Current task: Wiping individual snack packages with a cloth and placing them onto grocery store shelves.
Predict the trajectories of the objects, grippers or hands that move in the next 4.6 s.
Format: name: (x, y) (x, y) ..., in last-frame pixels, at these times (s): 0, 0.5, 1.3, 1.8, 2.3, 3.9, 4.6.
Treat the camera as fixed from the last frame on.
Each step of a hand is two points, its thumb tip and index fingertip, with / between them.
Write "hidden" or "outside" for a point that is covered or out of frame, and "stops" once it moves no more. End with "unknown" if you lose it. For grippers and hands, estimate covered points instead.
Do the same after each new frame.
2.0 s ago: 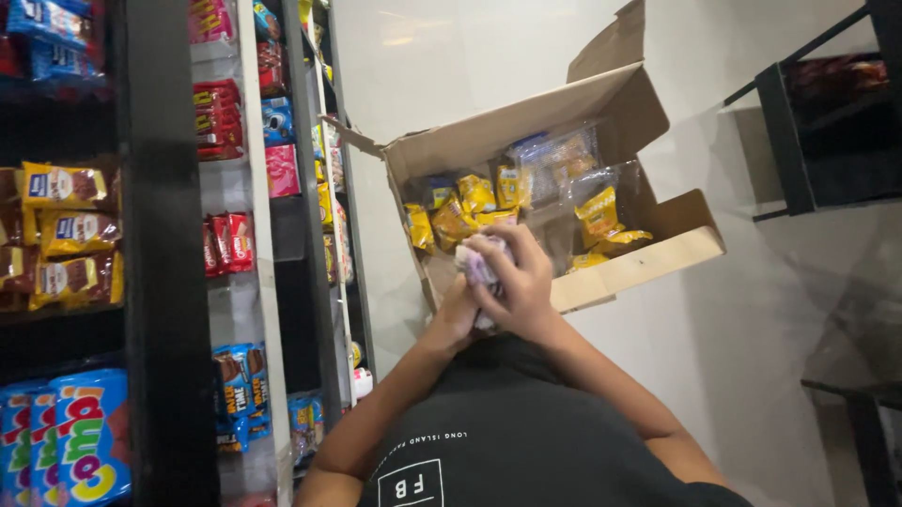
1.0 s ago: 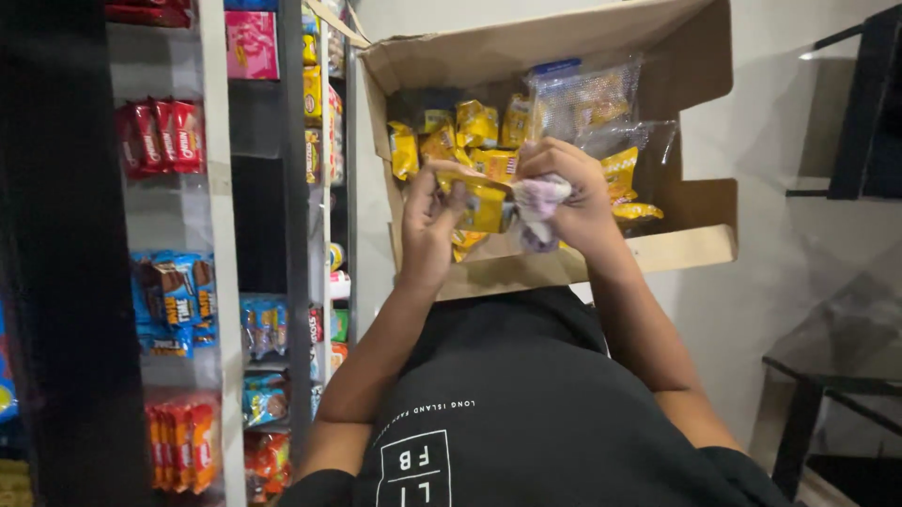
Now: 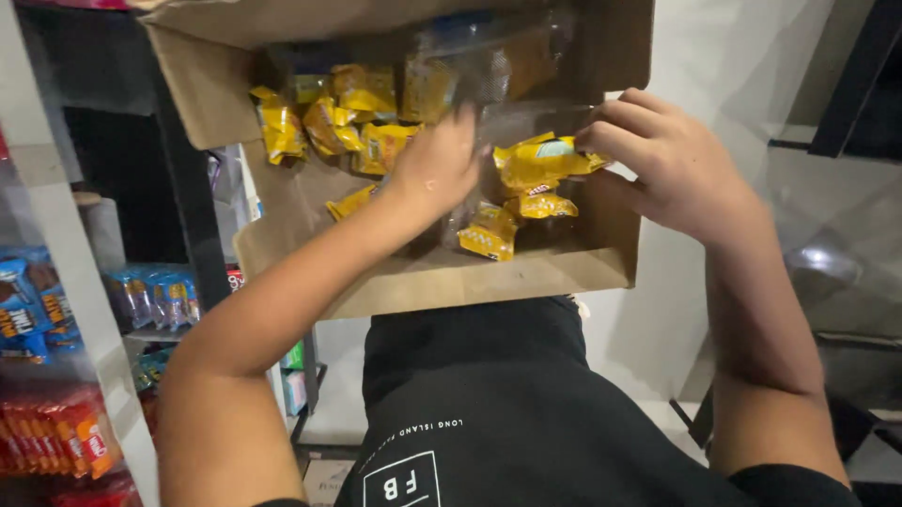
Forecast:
purple and white cloth: (420, 231) (415, 251) (415, 251) (415, 251) (415, 251) (613, 126) (453, 127)
yellow snack packet: (547, 158) (579, 140) (492, 172) (484, 193) (591, 153) stops
yellow snack packet: (352, 204) (352, 204) (352, 204) (352, 204) (352, 204) (445, 218) (445, 272)
clear plastic tray: (514, 190) (512, 196) (504, 184) (489, 193) (478, 198) (652, 150) (652, 150)
left hand: (488, 150)/(474, 118) (474, 184)/(467, 156) (458, 162)/(451, 147) (460, 187)/(442, 158) (477, 189)/(477, 163) (455, 203)/(452, 180) (455, 144)/(459, 95)
right hand: (588, 173)/(583, 146) (597, 160)/(613, 138) (508, 161)/(507, 129) (518, 172)/(508, 162) (540, 170)/(524, 166) (659, 104)/(654, 66) (450, 133)/(450, 73)

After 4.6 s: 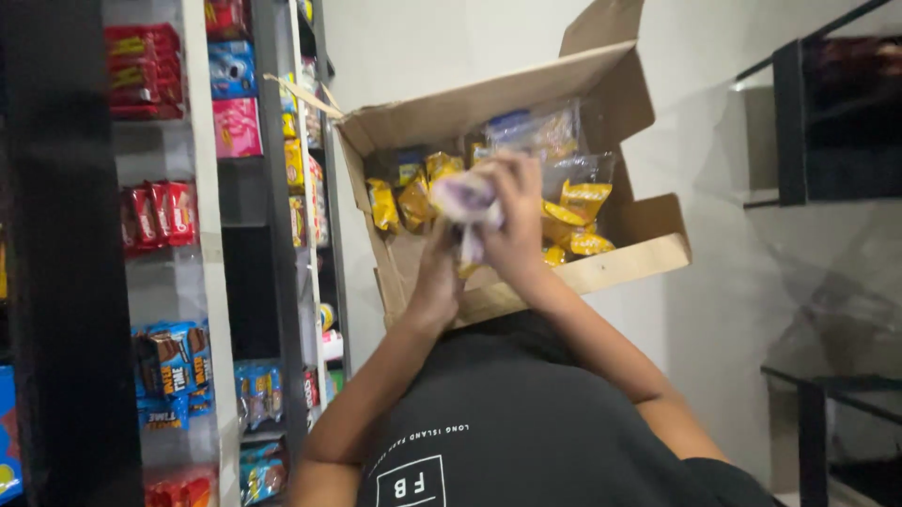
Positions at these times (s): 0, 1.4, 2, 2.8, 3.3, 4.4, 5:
purple and white cloth: (468, 206) (524, 257) (479, 294) (525, 197) (522, 202) (620, 199) (735, 164)
yellow snack packet: (462, 253) (478, 244) (472, 220) (508, 274) (524, 292) (454, 199) (576, 171)
left hand: (472, 228)/(473, 199) (499, 253)/(495, 194) (467, 188)/(458, 167) (498, 237)/(499, 213) (539, 255)/(532, 230) (425, 188)/(436, 159) (543, 169)/(545, 142)
right hand: (467, 218)/(465, 178) (518, 292)/(504, 217) (478, 282)/(477, 272) (508, 197)/(510, 160) (496, 214)/(504, 168) (606, 185)/(610, 175) (744, 157)/(724, 143)

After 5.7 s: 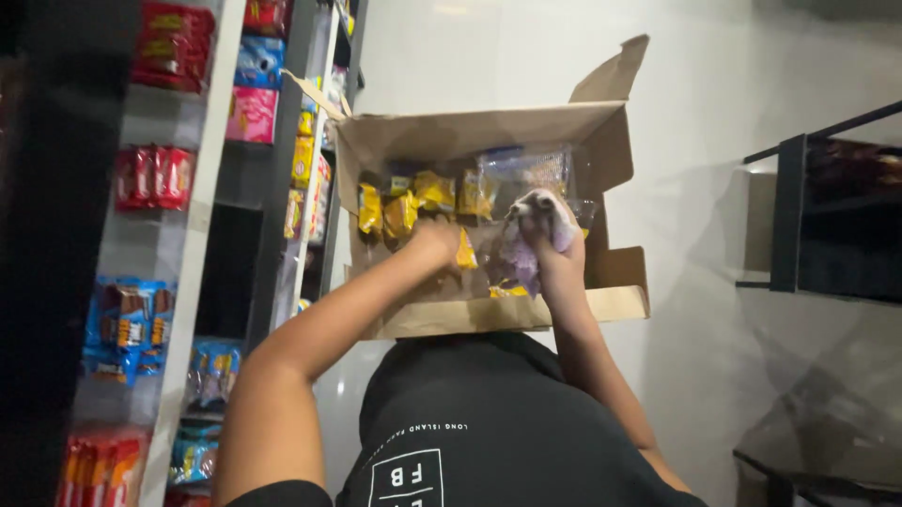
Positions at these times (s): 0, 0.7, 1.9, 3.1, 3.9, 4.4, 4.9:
purple and white cloth: (537, 237) (472, 266) (462, 282) (499, 300) (435, 295) (463, 279) (451, 239)
yellow snack packet: (504, 229) (403, 292) stops
yellow snack packet: (462, 249) (419, 251) hidden (435, 350) (369, 332) (409, 380) (361, 325)
left hand: (457, 266)/(446, 233) (413, 260)/(417, 246) (432, 284)/(456, 249) (436, 288)/(463, 281) (403, 302)/(379, 227) (466, 336)/(424, 240) (380, 281)/(373, 227)
right hand: (523, 222)/(540, 193) (455, 255)/(476, 229) (466, 276)/(482, 255) (495, 288)/(514, 261) (433, 295)/(457, 249) (467, 261)/(494, 239) (448, 249)/(473, 211)

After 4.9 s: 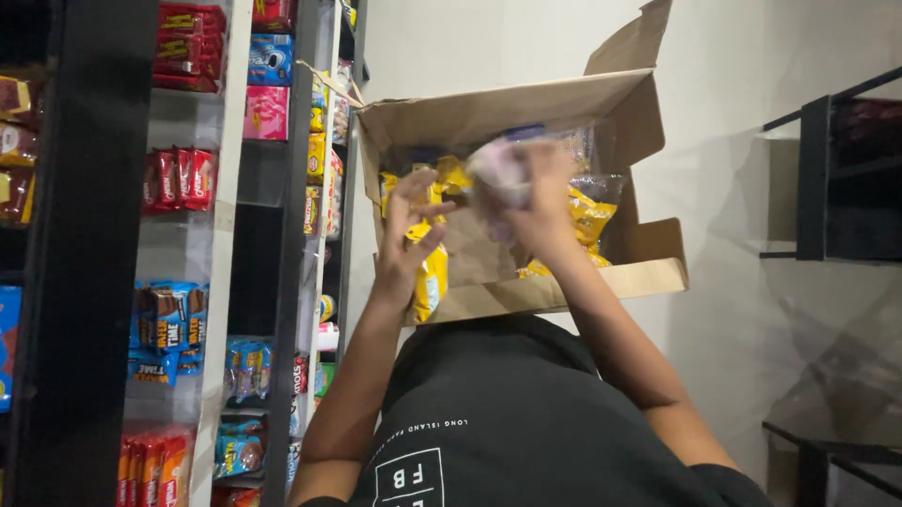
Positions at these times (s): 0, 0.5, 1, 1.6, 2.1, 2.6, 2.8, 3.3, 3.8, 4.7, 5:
purple and white cloth: (499, 180) (472, 164) (472, 164) (472, 164) (472, 164) hidden hidden hidden hidden hidden hidden
yellow snack packet: (550, 212) (550, 212) (550, 212) (547, 203) (505, 204) (448, 185) (407, 240) (351, 301) (379, 319) (371, 328) (364, 332)
yellow snack packet: (585, 210) (585, 210) (585, 210) (609, 71) (557, 94) (512, 28) (368, 165) (64, 390) (136, 379) (126, 393) (103, 401)
yellow snack packet: (428, 270) (526, 176) (673, 131) (661, 134) (642, 168) (595, 164) (532, 196) (453, 240) (445, 183) (361, 251) (369, 251)
clear plastic tray: (586, 221) (586, 221) (559, 196) (562, 192) (522, 194) (481, 178) (431, 229) (372, 294) (393, 319) (380, 317) (370, 321)
yellow snack packet: (592, 197) (592, 197) (592, 197) (585, 174) (548, 184) (509, 146) (451, 207) (371, 275) (395, 308) (382, 311) (367, 317)
yellow snack packet: (584, 246) (584, 246) (584, 246) (580, 232) (548, 233) (517, 211) (480, 262) (427, 309) (453, 340) (439, 338) (430, 340)
yellow snack packet: (534, 269) (534, 269) (534, 269) (544, 245) (508, 255) (466, 256) (430, 314) (392, 360) (409, 380) (404, 387) (395, 390)
left hand: (444, 224)/(426, 173) (511, 150)/(499, 110) (529, 221)/(506, 189) (529, 194)/(512, 176) (472, 210)/(474, 215) (437, 206)/(442, 207) (379, 259)/(386, 273) (335, 327)/(321, 300) (361, 344)/(331, 303) (322, 303)/(311, 270) (324, 303)/(308, 269)
right hand: (496, 191)/(519, 149) (513, 203)/(531, 154) (663, 141)/(708, 120) (650, 145)/(685, 122) (647, 173)/(658, 158) (618, 163)/(583, 155) (554, 194)/(520, 184) (462, 242)/(457, 224) (458, 193)/(454, 169) (368, 259)/(363, 231) (382, 259)/(385, 222)

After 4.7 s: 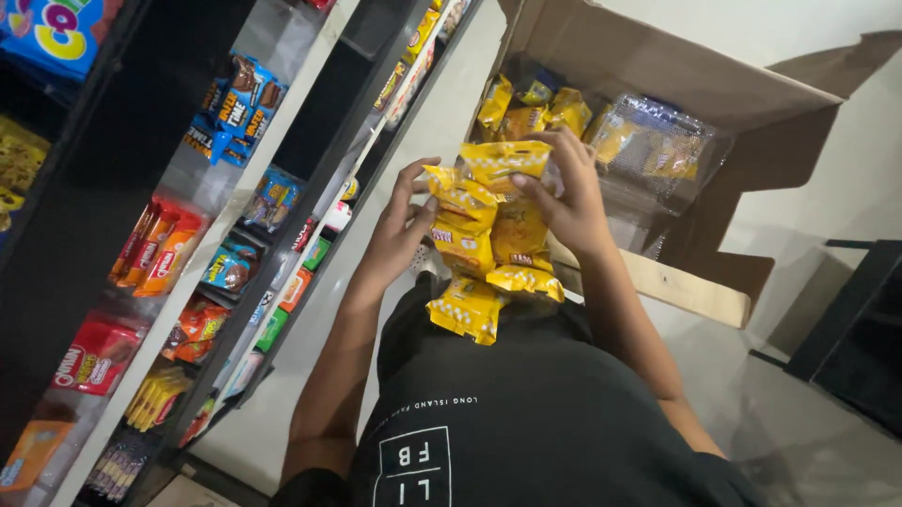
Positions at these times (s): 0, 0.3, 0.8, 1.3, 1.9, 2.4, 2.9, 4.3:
yellow snack packet: (462, 242) (463, 243) (462, 245) (453, 247) (456, 245) (452, 229) (446, 222) (463, 191)
yellow snack packet: (461, 196) (461, 195) (459, 200) (447, 190) (450, 187) (449, 179) (446, 177) (448, 159)
yellow snack packet: (505, 165) (511, 168) (503, 166) (497, 158) (497, 150) (499, 144) (496, 145) hidden
yellow snack packet: (520, 232) (517, 231) (517, 229) (524, 218) (503, 192) (512, 179) (504, 188) hidden
yellow snack packet: (526, 282) (523, 279) (523, 278) (524, 271) (507, 264) (505, 232) (500, 237) (495, 242)
yellow snack packet: (467, 310) (466, 309) (465, 307) (465, 303) (459, 301) (464, 295) (454, 294) (470, 266)
left hand: (432, 197)/(431, 160) (441, 198)/(440, 158) (446, 199)/(434, 180) (435, 184)/(417, 171) (458, 225)/(430, 171) (463, 227)/(450, 201) (459, 220)/(447, 197) (459, 215)/(440, 180)
right hand: (509, 175)/(516, 145) (518, 182)/(544, 147) (522, 218)/(535, 197) (531, 220)/(542, 207) (521, 270)/(542, 225) (515, 272)/(501, 235) (500, 300)/(462, 286) (491, 177)/(494, 176)

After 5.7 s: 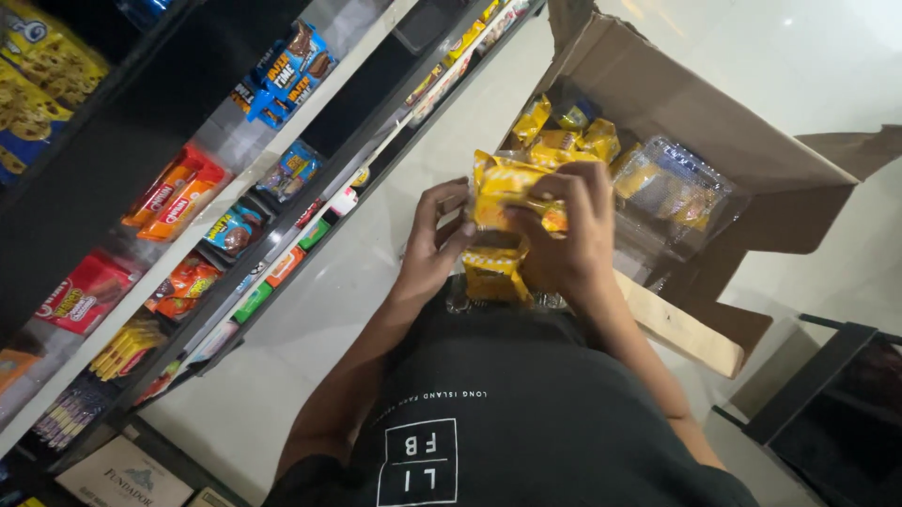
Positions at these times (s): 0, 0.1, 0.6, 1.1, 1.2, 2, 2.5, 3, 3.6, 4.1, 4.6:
yellow snack packet: (510, 201) (535, 176) (486, 210) (477, 210) (475, 214) (480, 208) (305, 214) (240, 169) (276, 125) (272, 110) (277, 109)
yellow snack packet: (496, 168) (490, 172) (495, 167) (481, 170) (481, 175) (483, 160) (287, 169) (220, 140) hidden hidden hidden
yellow snack packet: hidden hidden (551, 150) (533, 144) (535, 148) (540, 126) (328, 118) (240, 102) hidden hidden hidden
clear plastic tray: (507, 244) (507, 243) (508, 232) (502, 226) (506, 226) (512, 212) (338, 202) (259, 159) (299, 128) (297, 114) (297, 106)
yellow snack packet: hidden hidden (570, 179) (552, 179) (554, 185) (554, 166) (365, 154) (265, 126) (297, 88) hidden hidden
yellow snack packet: (542, 258) (542, 258) (554, 244) (566, 231) (565, 235) (544, 220) (378, 213) (285, 166) (314, 117) (312, 102) (309, 90)
yellow snack packet: (495, 275) (494, 272) (488, 267) (473, 258) (472, 263) (494, 259) (338, 259) (267, 198) (298, 149) (293, 135) (292, 127)
left hand: (473, 221)/(464, 188) (470, 222)/(464, 189) (450, 215)/(458, 181) (449, 219)/(446, 182) (452, 224)/(447, 182) (454, 228)/(448, 192) (320, 244)/(273, 198) (263, 186)/(215, 167) (310, 154)/(265, 123) (299, 159)/(274, 135) (283, 135)/(256, 111)
right hand: (506, 209)/(536, 190) (525, 201)/(567, 189) (490, 226)/(511, 207) (482, 219)/(469, 205) (476, 221)/(468, 210) (575, 207)/(568, 193) (391, 204)/(389, 181) (290, 153)/(293, 134) (324, 121)/(320, 87) (331, 111)/(324, 78) (330, 96)/(327, 99)

